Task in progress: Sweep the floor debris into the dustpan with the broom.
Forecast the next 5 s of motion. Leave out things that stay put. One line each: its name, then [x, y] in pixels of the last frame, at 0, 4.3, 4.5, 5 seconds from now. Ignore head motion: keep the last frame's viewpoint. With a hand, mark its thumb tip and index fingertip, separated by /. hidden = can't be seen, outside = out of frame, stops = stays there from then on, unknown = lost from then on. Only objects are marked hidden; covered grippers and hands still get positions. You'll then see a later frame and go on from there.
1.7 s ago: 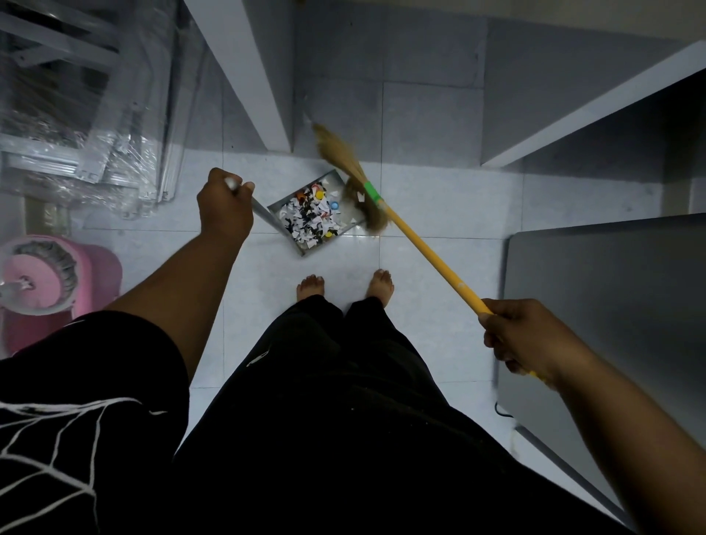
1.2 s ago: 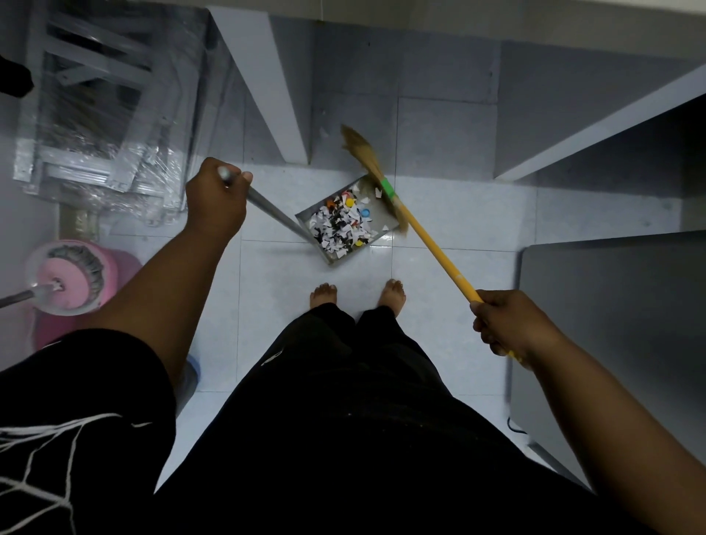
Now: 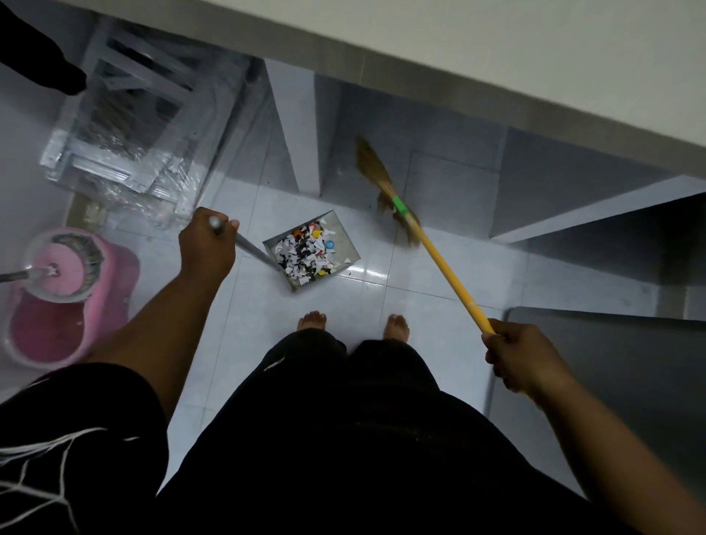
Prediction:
straw broom with yellow handle: [419, 232] [467, 154] [432, 149] [419, 215]
gray long-handled dustpan: [309, 250] [360, 219] [369, 216] [365, 226]
pile of paper scraps and bottle caps: [304, 254] [357, 221] [366, 217] [362, 227]
small yellow bottle cap: hidden [405, 156] [405, 156] [415, 194]
left hand: [233, 220]/[225, 221] [307, 182]/[291, 187] [326, 181]/[315, 185] [309, 214]/[301, 216]
right hand: [486, 334]/[477, 328] [487, 216]/[486, 210] [451, 192]/[451, 194] [481, 272]/[482, 275]

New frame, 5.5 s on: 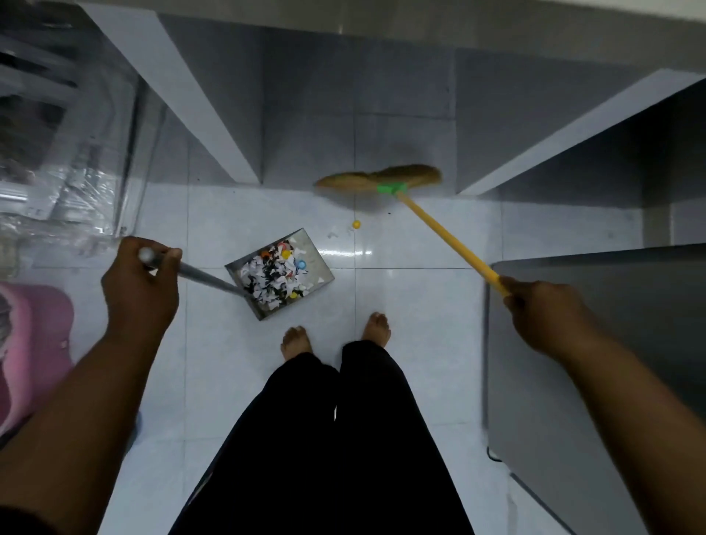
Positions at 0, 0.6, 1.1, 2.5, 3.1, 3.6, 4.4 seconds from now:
straw broom with yellow handle: [410, 204] [351, 250] [336, 245] [256, 283] [272, 303] [125, 357] [99, 410]
gray long-handled dustpan: [278, 274] [272, 268] [254, 272] [175, 305] [160, 353] [145, 384] [118, 432]
pile of paper scraps and bottle caps: [272, 277] [267, 271] [249, 275] [168, 310] [152, 357] [137, 388] [115, 439]
left hand: [176, 251]/[168, 253] [205, 247]/[200, 245] [173, 246]/[161, 246] [91, 310]/[85, 305] [54, 376]/[47, 376] [34, 417]/[31, 413] [28, 487]/[25, 488]
right hand: [507, 293]/[498, 274] [414, 331]/[405, 316] [489, 371]/[468, 341] [355, 341]/[341, 345] [379, 378]/[366, 367] [301, 417]/[268, 408] [267, 425]/[239, 430]

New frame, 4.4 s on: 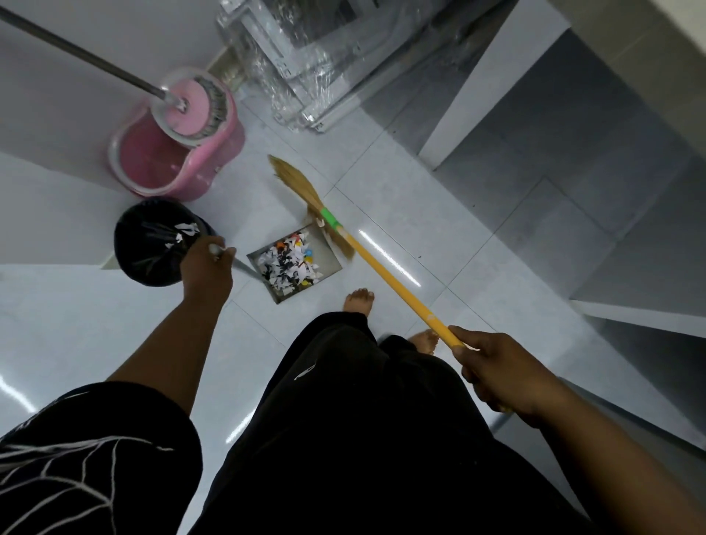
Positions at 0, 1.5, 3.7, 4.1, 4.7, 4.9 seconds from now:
straw broom with yellow handle: [355, 245] outside outside outside outside outside
gray long-handled dustpan: [292, 263] outside outside outside outside outside
pile of paper scraps and bottle caps: [288, 265] outside outside outside outside outside
left hand: [232, 249]/[225, 248] outside outside outside outside outside
right hand: [454, 343]/[436, 331] outside outside outside outside [690, 426]/[677, 429]

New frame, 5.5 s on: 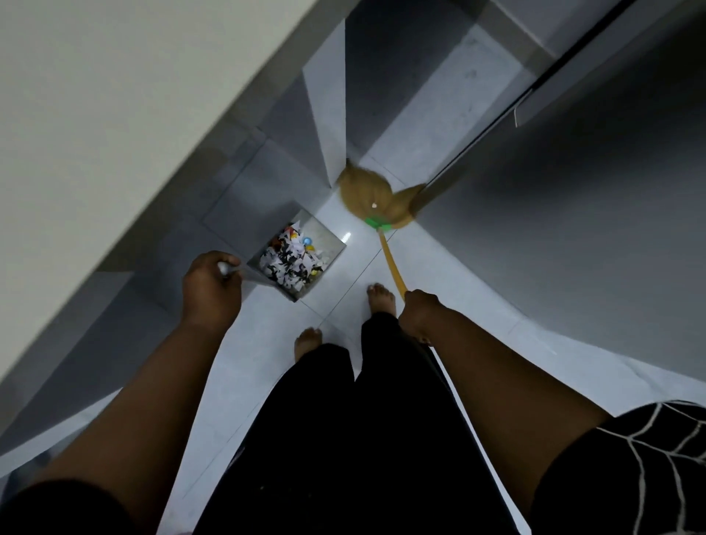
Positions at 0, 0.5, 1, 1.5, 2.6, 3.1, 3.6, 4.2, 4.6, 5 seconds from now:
straw broom with yellow handle: [383, 238] [367, 303] [388, 279] [426, 347] [400, 345] [386, 323] [341, 339] [542, 444] [499, 409] [491, 430]
gray long-handled dustpan: [296, 253] [249, 309] [285, 309] [301, 322] [302, 330] [273, 329] [266, 341] [346, 341] [396, 344] [398, 347]
pile of paper scraps and bottle caps: [291, 257] [241, 312] [277, 311] [293, 324] [294, 332] [264, 332] [259, 343] [340, 341] [389, 343] [391, 347]
left hand: [234, 274]/[235, 265] [190, 306]/[198, 298] [214, 307]/[224, 305] [228, 314]/[235, 313] [222, 316]/[227, 315] [193, 323]/[197, 320] [193, 319]/[198, 318] [289, 305]/[305, 312] [359, 302]/[374, 314] [359, 307]/[374, 316]
right hand: [401, 309]/[409, 298] [417, 415]/[420, 375] [414, 374]/[422, 333] [471, 481]/[477, 437] [408, 413]/[398, 401] [439, 432]/[441, 388] [418, 435]/[416, 395] outside [508, 509]/[498, 478] outside

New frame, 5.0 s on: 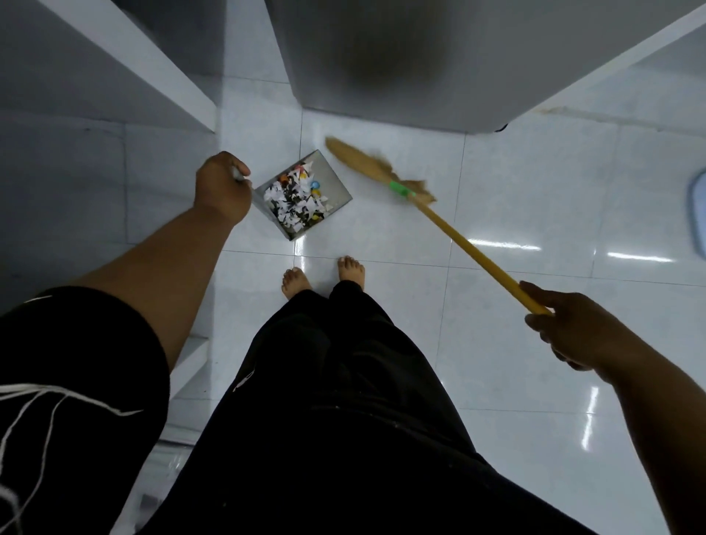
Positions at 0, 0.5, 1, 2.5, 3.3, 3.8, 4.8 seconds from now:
straw broom with yellow handle: [426, 211] [396, 246] [487, 317] outside outside outside outside
gray long-handled dustpan: [301, 195] [311, 217] [380, 237] [623, 516] outside outside outside
pile of paper scraps and bottle caps: [295, 200] [312, 221] [385, 245] outside outside outside outside
left hand: [236, 180]/[251, 176] [242, 199]/[253, 193] [327, 205]/[339, 207] [677, 493]/[681, 493] outside outside outside
right hand: [528, 313]/[520, 279] [478, 355]/[467, 324] [473, 448]/[486, 419] outside outside outside outside

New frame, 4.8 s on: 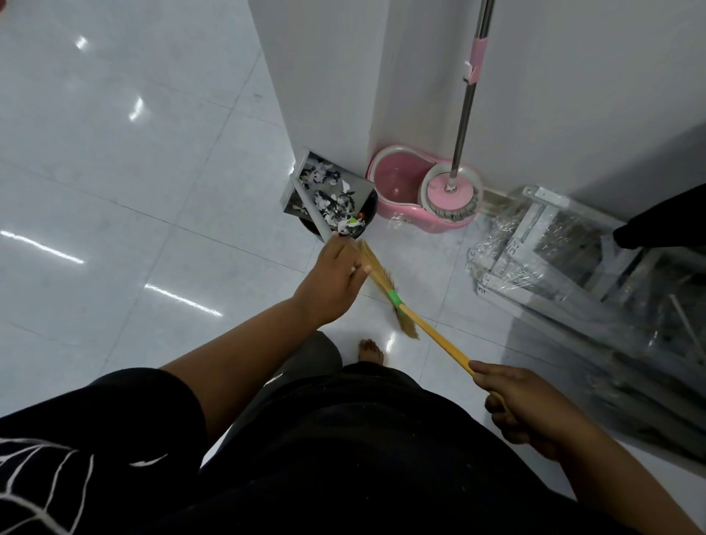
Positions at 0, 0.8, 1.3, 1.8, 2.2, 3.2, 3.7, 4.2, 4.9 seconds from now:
straw broom with yellow handle: [414, 317] [412, 301] [404, 318] [405, 322] [409, 325] [414, 329] [416, 327] [413, 333] [407, 343]
gray long-handled dustpan: [327, 197] [325, 198] [324, 198] [327, 190] [318, 181] [334, 188] [333, 192] [323, 172] [330, 182]
pile of paper scraps and bottle caps: [333, 203] [334, 211] [329, 213] [334, 215] [329, 216] [334, 239] stops
left hand: [363, 267]/[353, 270] [326, 258]/[331, 252] [306, 268]/[308, 283] [292, 294]/[291, 306] [289, 300]/[285, 309] [290, 317]/[281, 321] [283, 330]/[271, 334] [281, 335]/[275, 341] [290, 321]/[282, 325]
right hand: [476, 374]/[464, 366] [436, 308]/[436, 299] [455, 314]/[455, 303] [455, 323]/[455, 311] [462, 327]/[461, 315] [464, 328]/[464, 319] [465, 327]/[462, 318] [456, 329]/[455, 321] [459, 337]/[456, 329]

